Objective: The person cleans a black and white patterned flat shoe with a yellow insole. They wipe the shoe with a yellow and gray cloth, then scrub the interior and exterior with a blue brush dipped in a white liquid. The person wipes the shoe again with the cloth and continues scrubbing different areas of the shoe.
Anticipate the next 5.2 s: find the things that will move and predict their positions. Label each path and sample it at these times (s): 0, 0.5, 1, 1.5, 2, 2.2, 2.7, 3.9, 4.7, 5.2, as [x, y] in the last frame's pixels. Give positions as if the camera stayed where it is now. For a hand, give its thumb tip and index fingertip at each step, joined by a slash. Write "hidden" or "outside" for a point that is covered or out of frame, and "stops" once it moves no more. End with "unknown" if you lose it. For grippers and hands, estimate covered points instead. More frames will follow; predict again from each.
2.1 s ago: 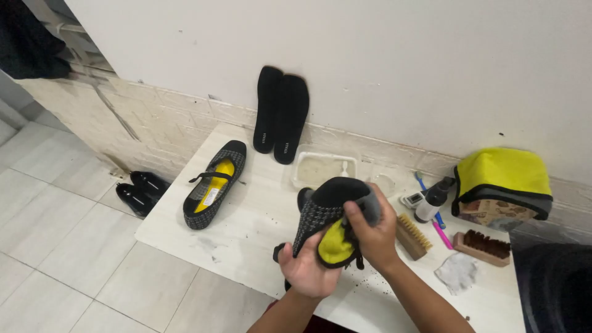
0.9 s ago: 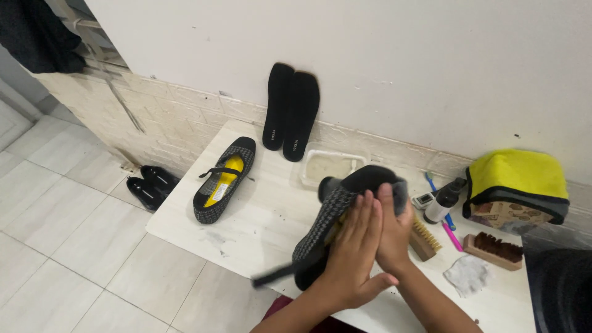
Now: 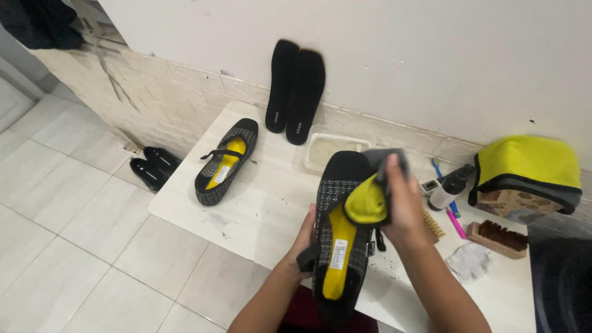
black and white patterned flat shoe: [341, 236] [291, 187] [295, 198] [309, 204] [320, 212] [305, 205] [316, 209] [264, 190] [342, 264] [330, 240]
yellow and gray cloth: [374, 191] [314, 210] [307, 241] [319, 239] [336, 239] [321, 238] [335, 234] [345, 220] [432, 307] [430, 303]
blue brush with red handle: [377, 222] [377, 222] [377, 222] [377, 222] [377, 222] [377, 222] [377, 222] [377, 222] [377, 222] [364, 212]
left hand: [313, 205]/[354, 212] [268, 194]/[309, 184] [256, 210]/[308, 183] [276, 219]/[307, 195] [292, 221]/[324, 204] [271, 214]/[308, 195] [289, 219]/[324, 198] [223, 190]/[262, 160] [361, 226]/[369, 233] [308, 208]/[320, 198]
right hand: [394, 158]/[385, 158] [308, 247]/[310, 207] [283, 265]/[294, 205] [295, 255]/[302, 214] [317, 252]/[332, 210] [300, 247]/[306, 231] [313, 250]/[313, 200] [349, 229]/[340, 220] [415, 275]/[423, 273] [389, 213]/[384, 211]

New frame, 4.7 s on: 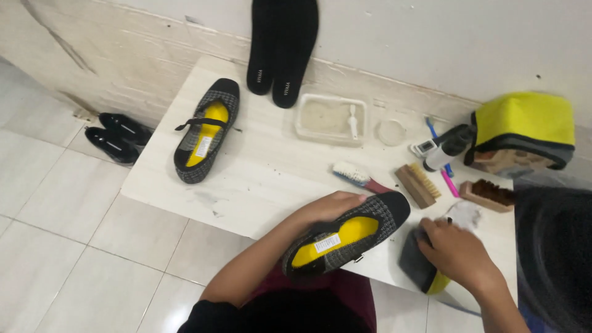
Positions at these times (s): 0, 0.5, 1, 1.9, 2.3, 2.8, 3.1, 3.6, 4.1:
black and white patterned flat shoe: [344, 235] [345, 222] [345, 222] [347, 222] [345, 218] [338, 216] [337, 211] stops
blue brush with red handle: [363, 179] [360, 177] [357, 178] [360, 175] [380, 118] [344, 114] [409, 104] [403, 122] [419, 106]
left hand: [364, 196]/[369, 200] [317, 188]/[329, 175] [439, 296]/[502, 238] [317, 225]/[319, 213] [318, 198]/[331, 195] [361, 186]/[369, 187] [356, 162]/[364, 166] [356, 159]/[364, 168] [361, 152]/[363, 165]
right hand: [417, 240]/[423, 237] [390, 180]/[384, 178] [372, 180]/[377, 180] [380, 182]/[377, 181] [388, 134]/[390, 117] [355, 109]/[354, 102] [416, 100]/[421, 99] [419, 119]/[420, 118] [430, 108]/[433, 102]

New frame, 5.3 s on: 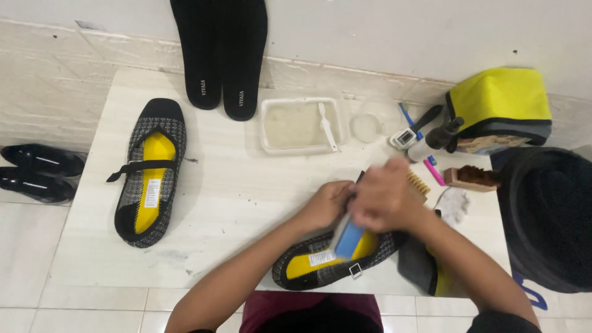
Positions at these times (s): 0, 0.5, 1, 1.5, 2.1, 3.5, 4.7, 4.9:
black and white patterned flat shoe: [335, 257] [339, 249] [335, 253] [333, 252] [341, 254] [353, 269] [356, 277] [356, 277]
blue brush with red handle: [351, 233] [388, 186] [348, 228] [343, 223] [362, 210] [350, 228] stops
left hand: [353, 182]/[361, 197] [348, 186]/[353, 200] [349, 187]/[361, 201] [347, 180]/[351, 197] [315, 183]/[326, 194] [304, 225]/[325, 202] [300, 235]/[315, 206] [294, 234]/[310, 206]
right hand: [352, 197]/[371, 206] [393, 151]/[414, 172] [351, 188]/[370, 201] [341, 208]/[359, 215] [364, 176]/[379, 192] [338, 200]/[359, 215] [343, 189]/[369, 204] [342, 190]/[366, 203]

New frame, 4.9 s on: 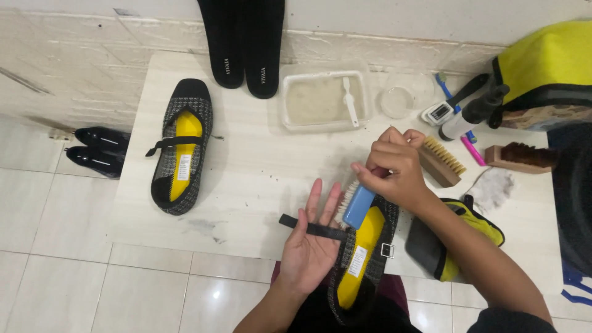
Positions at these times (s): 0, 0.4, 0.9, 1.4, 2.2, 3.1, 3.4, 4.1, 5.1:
black and white patterned flat shoe: [363, 252] [362, 256] [361, 257] [361, 255] [355, 258] [356, 258] [355, 257] [353, 273] [351, 294]
blue brush with red handle: [360, 202] [342, 253] [340, 240] [349, 223] [331, 103] [346, 240] [343, 241] [397, 196] [366, 280]
left hand: [302, 207]/[321, 181] [302, 217]/[334, 190] [305, 224]/[346, 214] [299, 222]/[335, 191] [268, 219]/[300, 184] [327, 183]/[364, 201] [328, 185]/[360, 200] [287, 194]/[336, 185] [317, 318]/[299, 316]
right hand: [352, 164]/[377, 178] [329, 203]/[356, 211] [325, 205]/[348, 215] [339, 192]/[362, 206] [329, 102]/[355, 99] [343, 192]/[363, 196] [333, 193]/[358, 202] [395, 161]/[415, 183] [356, 233]/[356, 241]

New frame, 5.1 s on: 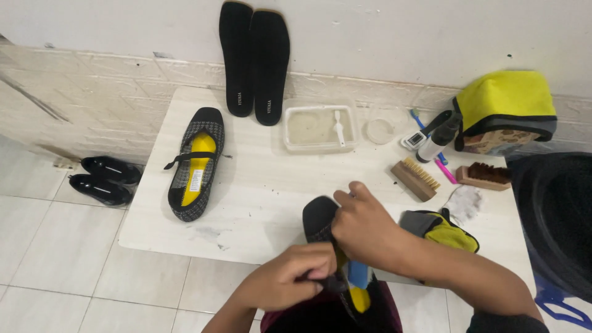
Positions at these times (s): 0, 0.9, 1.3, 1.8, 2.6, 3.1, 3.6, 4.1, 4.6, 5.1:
black and white patterned flat shoe: [346, 259] [324, 222] [324, 224] [324, 223] [315, 221] stops
blue brush with red handle: [359, 270] [388, 115] [383, 122] [385, 137] [321, 189] [313, 195] [324, 186] [314, 186] [325, 170] [308, 208]
left hand: [318, 282]/[304, 276] [335, 195]/[337, 193] [333, 191]/[334, 190] [343, 178]/[318, 189] [327, 194]/[331, 198] [325, 189]/[333, 194] [324, 187]/[332, 193] [322, 189]/[335, 192] [325, 181]/[323, 184] [319, 187]/[325, 187]
right hand: [350, 229]/[349, 236] [399, 109]/[418, 100] [395, 115]/[407, 107] [394, 118]/[411, 133] [330, 176]/[354, 184] [319, 187]/[343, 191] [326, 184]/[350, 189] [320, 180]/[344, 187] [342, 152]/[364, 167] [314, 194]/[337, 195]

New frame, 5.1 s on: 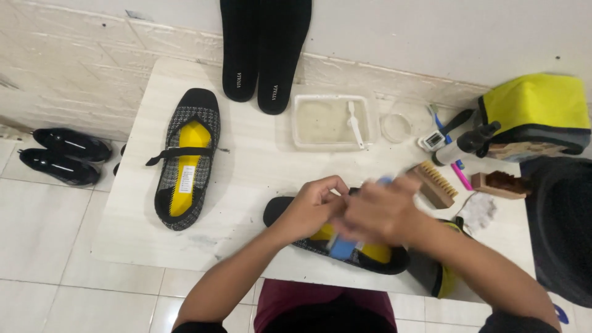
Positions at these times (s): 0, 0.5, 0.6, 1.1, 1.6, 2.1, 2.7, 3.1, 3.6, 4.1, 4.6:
black and white patterned flat shoe: [336, 238] [335, 237] [338, 236] [338, 236] [339, 238] [340, 238] [345, 247] [366, 261] [362, 258] [357, 259] [350, 248]
yellow and gray cloth: [433, 270] [433, 270] [433, 270] [433, 270] [433, 270] [433, 270] [433, 270] [433, 270] [497, 287] outside [362, 323]
blue brush with red handle: [346, 242] [349, 247] [372, 203] [381, 188] [383, 187] [374, 202] [378, 183] [391, 209] stops
left hand: [342, 200]/[349, 200] [350, 204]/[356, 205] [347, 200]/[351, 200] [349, 199]/[358, 204] [348, 202]/[358, 207] [349, 202]/[358, 206] [351, 201]/[360, 201] [378, 239]/[384, 240] outside outside outside/[379, 319]
right hand: [343, 214]/[367, 214] [353, 210]/[379, 215] [374, 175]/[396, 187] [370, 177]/[400, 178] [370, 171]/[399, 174] [375, 180]/[393, 184] [390, 187]/[394, 177] [465, 230]/[481, 217] [529, 309]/[545, 312] outside/[392, 316] outside/[389, 321]

